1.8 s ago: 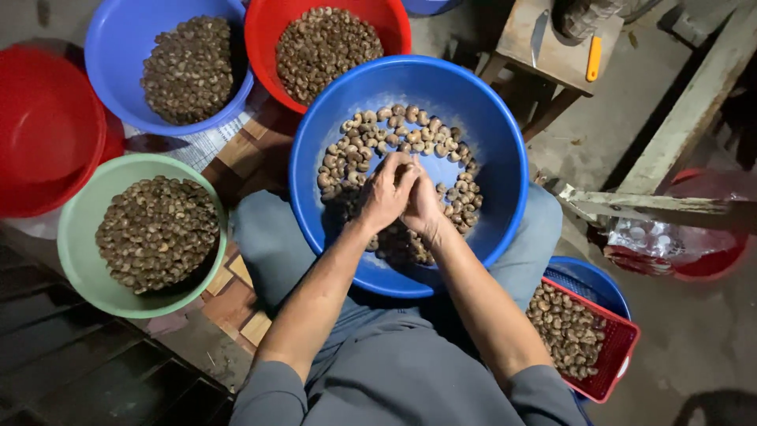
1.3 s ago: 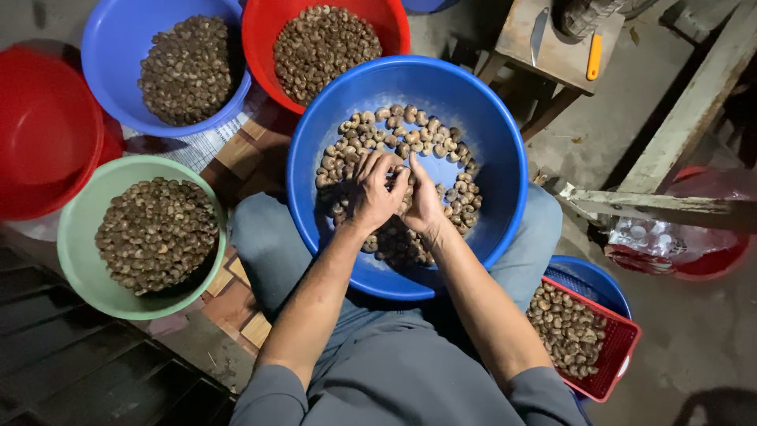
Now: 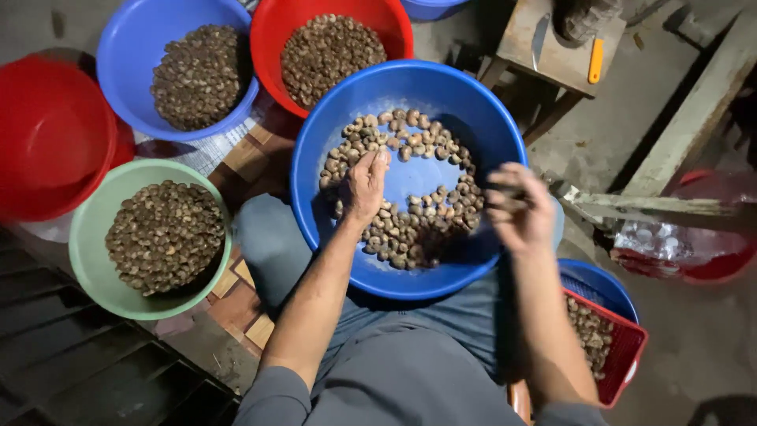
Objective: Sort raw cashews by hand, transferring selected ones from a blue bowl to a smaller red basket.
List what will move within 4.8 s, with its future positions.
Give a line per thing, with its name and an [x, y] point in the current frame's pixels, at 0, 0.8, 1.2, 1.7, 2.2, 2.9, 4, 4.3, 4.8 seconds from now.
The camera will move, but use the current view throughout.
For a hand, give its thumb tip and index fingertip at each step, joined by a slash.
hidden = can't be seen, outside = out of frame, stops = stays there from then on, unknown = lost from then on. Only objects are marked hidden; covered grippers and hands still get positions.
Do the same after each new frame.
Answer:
handful of raw cashews: [506, 198] [589, 366] hidden hidden hidden hidden hidden hidden hidden
handful of raw cashews: hidden hidden hidden hidden hidden [471, 203] [448, 183] [445, 195] [430, 188]
left hand: [384, 155]/[391, 162] [366, 184]/[368, 182] [373, 192]/[375, 189] [379, 206]/[380, 202] [385, 208]/[386, 208] [425, 209]/[426, 203] [408, 207]/[410, 197] [405, 201]/[397, 195] [388, 157]/[390, 169]
right hand: [524, 174]/[510, 168] [588, 356]/[589, 357] [588, 307]/[595, 307] [465, 239]/[468, 213] [432, 226]/[432, 210] [473, 179]/[467, 192] [450, 158]/[440, 172] [423, 186]/[438, 191] [424, 180]/[421, 184]

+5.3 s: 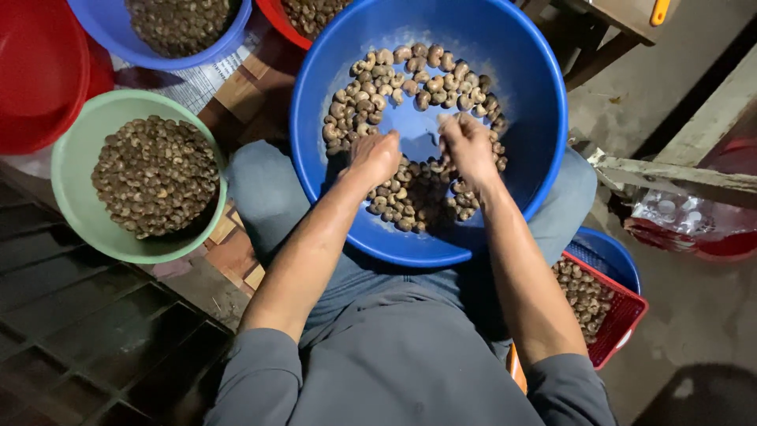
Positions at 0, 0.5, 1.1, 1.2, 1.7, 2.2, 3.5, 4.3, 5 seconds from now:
handful of raw cashews: [453, 142] [425, 165] [426, 164] [437, 149] [478, 129] [480, 158] [424, 144] [629, 257] hidden
left hand: [399, 156]/[392, 146] [396, 160]/[390, 153] [404, 139]/[398, 135] [408, 121]/[405, 121] [387, 131]/[379, 131] [386, 155]/[384, 138] [426, 123]/[433, 113] [413, 108]/[415, 111] [415, 133]/[417, 132]
right hand: [444, 118]/[443, 136] [407, 168]/[408, 153] [414, 160]/[419, 156] [420, 138]/[421, 142] [493, 87]/[475, 108] [461, 143]/[474, 140] [429, 96]/[419, 122] [665, 249]/[641, 245] [601, 297]/[609, 301]

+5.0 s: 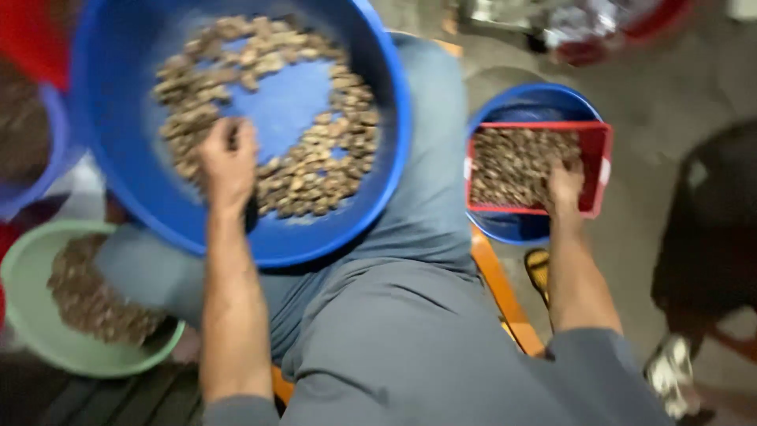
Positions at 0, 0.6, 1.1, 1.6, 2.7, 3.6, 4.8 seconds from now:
handful of raw cashews: hidden hidden hidden [288, 108] [302, 141] [304, 157] [326, 136]
left hand: [244, 132]/[249, 127] [289, 165]/[289, 153] [273, 156]/[272, 141] [242, 136]/[243, 141] [200, 132]/[222, 144] [258, 153]/[268, 148] [227, 68]/[236, 57]
right hand: [558, 150]/[569, 148] [316, 142]/[301, 120] [297, 170]/[288, 153] [263, 117]/[271, 99] [283, 150]/[292, 137] [260, 123]/[270, 133] [286, 107]/[309, 124]

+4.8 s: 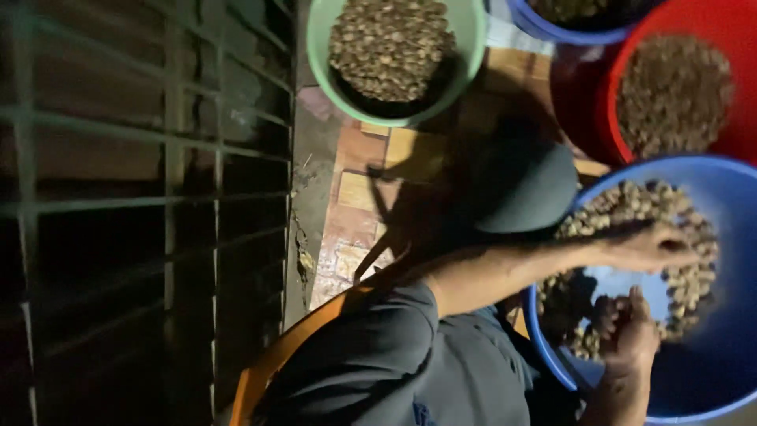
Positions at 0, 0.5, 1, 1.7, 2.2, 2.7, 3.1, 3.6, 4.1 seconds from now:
handful of raw cashews: [613, 322] hidden hidden [651, 334] outside outside hidden hidden hidden
left hand: [689, 252]/[692, 256] [574, 50]/[585, 46] [650, 192]/[654, 209] [733, 355]/[720, 354] [678, 257]/[670, 253] [643, 239]/[638, 232] [676, 221]/[670, 214] [609, 217]/[630, 214] [645, 220]/[646, 213]

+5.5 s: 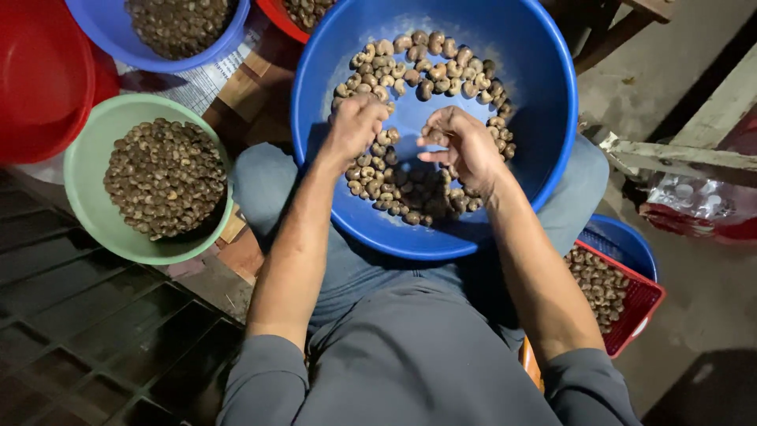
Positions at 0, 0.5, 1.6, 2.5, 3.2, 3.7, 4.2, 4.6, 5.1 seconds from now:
handful of raw cashews: [445, 135] [414, 145] [487, 121] [455, 143] [404, 134] [393, 144] [389, 151] [416, 152] [610, 274]
left hand: [382, 110]/[382, 119] [383, 142]/[382, 130] [384, 106]/[382, 120] [381, 125]/[375, 113] [359, 78]/[364, 86] [400, 107]/[395, 111] [383, 94]/[399, 107] [330, 78]/[359, 87] [379, 105]/[380, 108]
right hand: [438, 119]/[429, 123] [401, 150]/[404, 132] [471, 112]/[495, 95] [432, 115]/[441, 125] [385, 126]/[393, 124] [400, 112]/[397, 136] [400, 115]/[385, 128] [426, 120]/[410, 125] [637, 256]/[623, 265]

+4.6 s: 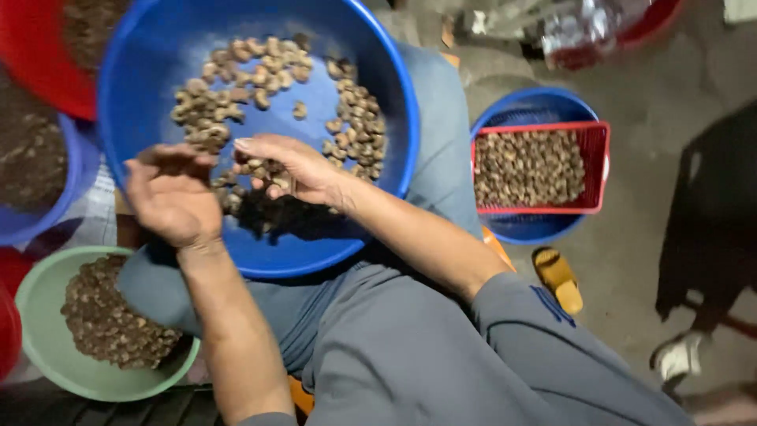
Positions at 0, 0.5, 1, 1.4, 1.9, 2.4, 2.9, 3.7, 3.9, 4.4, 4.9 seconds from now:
handful of raw cashews: [265, 173] [535, 152] hidden hidden hidden hidden hidden hidden hidden hidden hidden
handful of raw cashews: hidden hidden hidden hidden hidden hidden hidden [324, 117] [308, 117] [319, 111] [326, 121]
left hand: [129, 164]/[167, 151] [209, 149]/[214, 150] [227, 157]/[232, 158] [199, 168]/[200, 163] [225, 179]/[224, 180] [272, 180]/[277, 172] [266, 183]/[254, 180] [216, 146]/[213, 138] [234, 152]/[226, 145] [214, 137]/[219, 130] [255, 149]/[245, 138]
right hand: [247, 141]/[244, 152] [547, 121]/[541, 137] [582, 180]/[596, 178] [495, 93]/[496, 83] [342, 199]/[324, 182] [304, 220]/[294, 203] outside [311, 125]/[305, 100] [293, 121]/[301, 111] [291, 76]/[300, 96] [300, 108]/[304, 112]

